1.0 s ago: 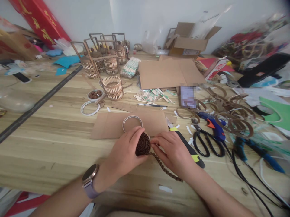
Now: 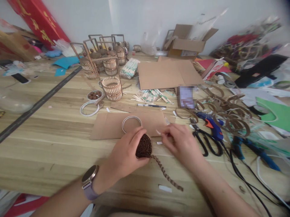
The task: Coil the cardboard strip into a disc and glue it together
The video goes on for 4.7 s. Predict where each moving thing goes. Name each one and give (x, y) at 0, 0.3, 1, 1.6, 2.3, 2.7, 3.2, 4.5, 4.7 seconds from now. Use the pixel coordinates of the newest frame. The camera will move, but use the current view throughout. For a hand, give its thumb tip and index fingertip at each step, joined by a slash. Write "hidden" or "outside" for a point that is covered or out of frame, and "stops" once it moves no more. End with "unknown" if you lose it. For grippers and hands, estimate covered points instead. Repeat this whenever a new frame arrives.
coiled corrugated cardboard disc: (144, 146) (143, 146) (142, 144) (137, 138) (147, 149) (149, 152) (144, 138) (143, 160) (142, 158)
thin white tape roll: (132, 125) (132, 125) (132, 125) (132, 125) (132, 125) (132, 125) (132, 125) (143, 131) (142, 129)
white tape backing strip: (159, 132) (186, 121) hidden hidden hidden hidden hidden hidden hidden
left hand: (143, 152)/(147, 131) (142, 152)/(145, 130) (143, 152)/(145, 129) (143, 146)/(138, 123) (146, 156)/(151, 134) (148, 155)/(152, 139) (147, 147)/(143, 123) (143, 182)/(152, 146) (144, 177)/(151, 143)
right hand: (164, 132)/(163, 137) (191, 121)/(191, 123) (196, 120)/(191, 120) (163, 152)/(165, 149) (156, 144)/(160, 146) (152, 145)/(159, 144) (151, 143)/(155, 147) (153, 135)/(152, 126) (154, 134)/(153, 128)

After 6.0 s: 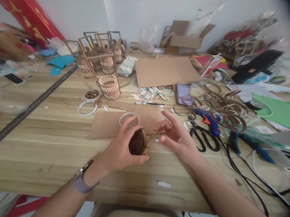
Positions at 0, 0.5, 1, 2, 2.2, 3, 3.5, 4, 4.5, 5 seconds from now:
coiled corrugated cardboard disc: (138, 143) (141, 144) (140, 146) (139, 145) (139, 145) (140, 150) (141, 154) (140, 151) (143, 153) (141, 149)
short piece of white tape: (162, 110) (153, 123) (151, 128) (150, 144) (149, 143) (146, 146) (148, 152) (146, 152) (151, 148) (149, 145)
left hand: (146, 157)/(143, 128) (148, 158)/(149, 129) (154, 161)/(152, 132) (154, 171)/(150, 130) (154, 171)/(150, 130) (147, 184)/(152, 137) (149, 191)/(152, 138) (151, 188)/(150, 134) (156, 181)/(152, 136) (156, 177)/(150, 134)
right hand: (158, 135)/(159, 111) (151, 142)/(151, 123) (152, 148)/(152, 129) (153, 145)/(149, 145) (152, 144)/(148, 144) (155, 143)/(147, 144) (166, 136)/(156, 128) (156, 150)/(145, 145) (147, 152)/(151, 149) (148, 149)/(150, 147)

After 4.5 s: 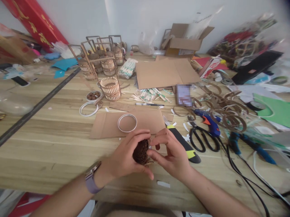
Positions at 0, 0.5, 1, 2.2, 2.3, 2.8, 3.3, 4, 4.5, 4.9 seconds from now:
coiled corrugated cardboard disc: (142, 152) (140, 148) (140, 143) stops
short piece of white tape: (150, 147) (147, 145) (145, 139) (144, 137) (144, 137) (144, 138) (143, 137) (148, 144) (159, 128) (186, 121)
left hand: (155, 180)/(151, 135) (155, 176)/(149, 133) (152, 159)/(145, 128) (150, 153)/(144, 128) (149, 153)/(144, 128) (143, 148)/(144, 130) (141, 149)/(143, 128) (139, 145)/(144, 129) (149, 154)/(144, 131) (149, 155)/(144, 131)
right hand: (145, 151)/(149, 148) (147, 148)/(149, 147) (150, 142)/(147, 144) (148, 142)/(146, 147) (148, 142)/(146, 147) (149, 142)/(145, 147) (149, 142)/(145, 144) (151, 144)/(148, 148) (166, 129)/(165, 132) (192, 124)/(192, 123)

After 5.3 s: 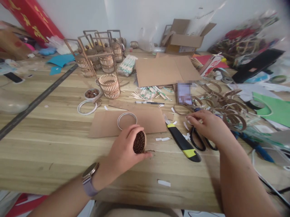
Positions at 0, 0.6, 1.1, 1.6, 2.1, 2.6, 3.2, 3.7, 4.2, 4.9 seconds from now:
coiled corrugated cardboard disc: (140, 142) (140, 142) (140, 142) (139, 141) (142, 144) (143, 148) (143, 152) (141, 150) (132, 147) (131, 139)
blue hot glue gun: (199, 110) (199, 110) (199, 110) (199, 110) (199, 110) (199, 110) (199, 110) (199, 110) (199, 110) (208, 114)
left hand: (150, 153)/(143, 129) (151, 153)/(143, 129) (151, 153)/(144, 128) (152, 152)/(144, 128) (153, 158)/(147, 131) (158, 171)/(150, 133) (155, 163)/(156, 137) (149, 156)/(152, 137) (138, 149)/(143, 138) (133, 141)/(141, 134)
right hand: (190, 117)/(186, 119) (194, 113)/(189, 114) (195, 112)/(192, 112) (160, 146)/(160, 144) (153, 142)/(154, 146) (152, 143)/(158, 149) (148, 149)/(158, 145) (155, 145)/(155, 147) (164, 124)/(166, 132) (205, 118)/(206, 123)

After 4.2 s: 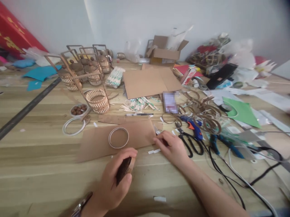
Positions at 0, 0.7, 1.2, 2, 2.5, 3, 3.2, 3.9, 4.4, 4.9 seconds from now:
coiled corrugated cardboard disc: (125, 170) (124, 160) (127, 163) (143, 167) (145, 153) (151, 161) (158, 164) (125, 162) (123, 165) (119, 168)
blue hot glue gun: (193, 126) (191, 121) (199, 125) (187, 142) (185, 149) (176, 166) stops
curled brown paper strip: (169, 119) (169, 119) (169, 119) (169, 119) (169, 119) (169, 119) (152, 135) (205, 98) hidden hidden
left hand: (130, 170)/(135, 157) (126, 163)/(133, 152) (132, 164)/(136, 154) (150, 178)/(155, 156) (154, 158)/(152, 141) (158, 172)/(159, 149) (163, 178)/(166, 153) (127, 150)/(138, 148) (125, 154)/(134, 148) (121, 156)/(132, 150)
right hand: (154, 138)/(157, 144) (189, 125)/(191, 129) (200, 130)/(202, 126) (195, 148)/(192, 140) (191, 156)/(186, 147) (178, 155)/(175, 144) (170, 145)/(163, 137) (213, 107)/(211, 106) (198, 120)/(199, 122) (195, 119)/(194, 121)

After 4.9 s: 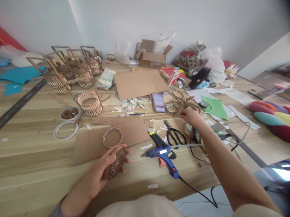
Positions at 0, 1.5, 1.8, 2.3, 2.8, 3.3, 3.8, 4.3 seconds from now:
tangle of white paper scraps: hidden (193, 107) (181, 113) (163, 129) stops
right hand: (179, 116)/(179, 117) (196, 108)/(196, 110) (182, 113)/(180, 114) (185, 130)/(189, 133) (199, 124)/(199, 127) (201, 118)/(202, 125) (165, 145)/(170, 151) (167, 166)/(173, 171)

